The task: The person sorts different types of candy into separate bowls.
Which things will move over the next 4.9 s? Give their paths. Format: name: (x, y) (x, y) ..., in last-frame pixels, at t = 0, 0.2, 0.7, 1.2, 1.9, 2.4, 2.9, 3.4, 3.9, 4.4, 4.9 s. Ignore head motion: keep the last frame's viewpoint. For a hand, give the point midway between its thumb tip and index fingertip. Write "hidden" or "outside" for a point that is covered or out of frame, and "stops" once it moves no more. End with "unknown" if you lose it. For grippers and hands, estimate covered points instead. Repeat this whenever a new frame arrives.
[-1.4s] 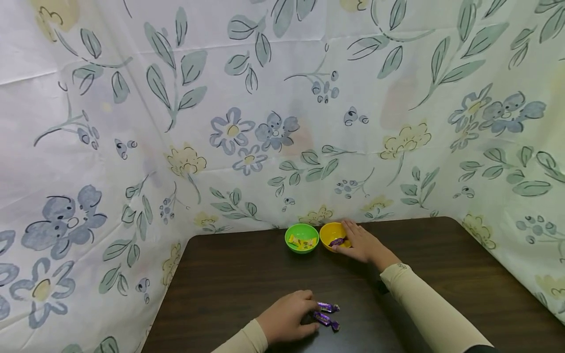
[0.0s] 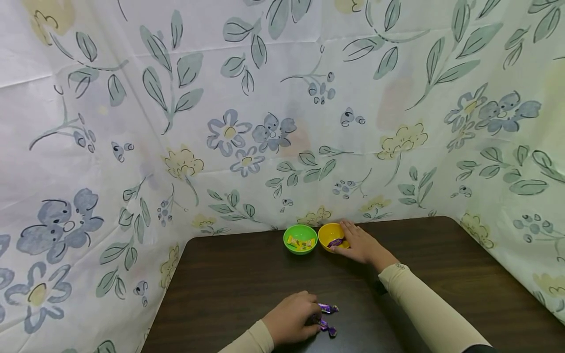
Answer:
purple wrapped candy: (321, 324) (321, 323) (321, 323) (321, 320) (310, 286) (317, 264) (323, 248) (327, 240) (334, 239) stops
left hand: (320, 329) (319, 328) (318, 329) (316, 327) (309, 292) (316, 269) (321, 254) (325, 240) (323, 246) (322, 269) (317, 301)

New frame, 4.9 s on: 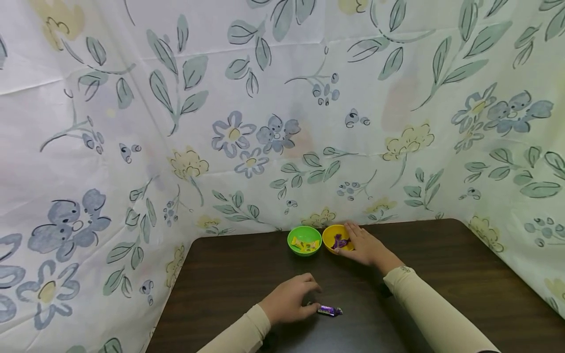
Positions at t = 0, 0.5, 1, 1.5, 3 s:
purple wrapped candy: (326, 310) (326, 311) (325, 310) (326, 311) (330, 241)
left hand: (321, 303) (321, 320) (323, 318) (325, 315) (327, 245)

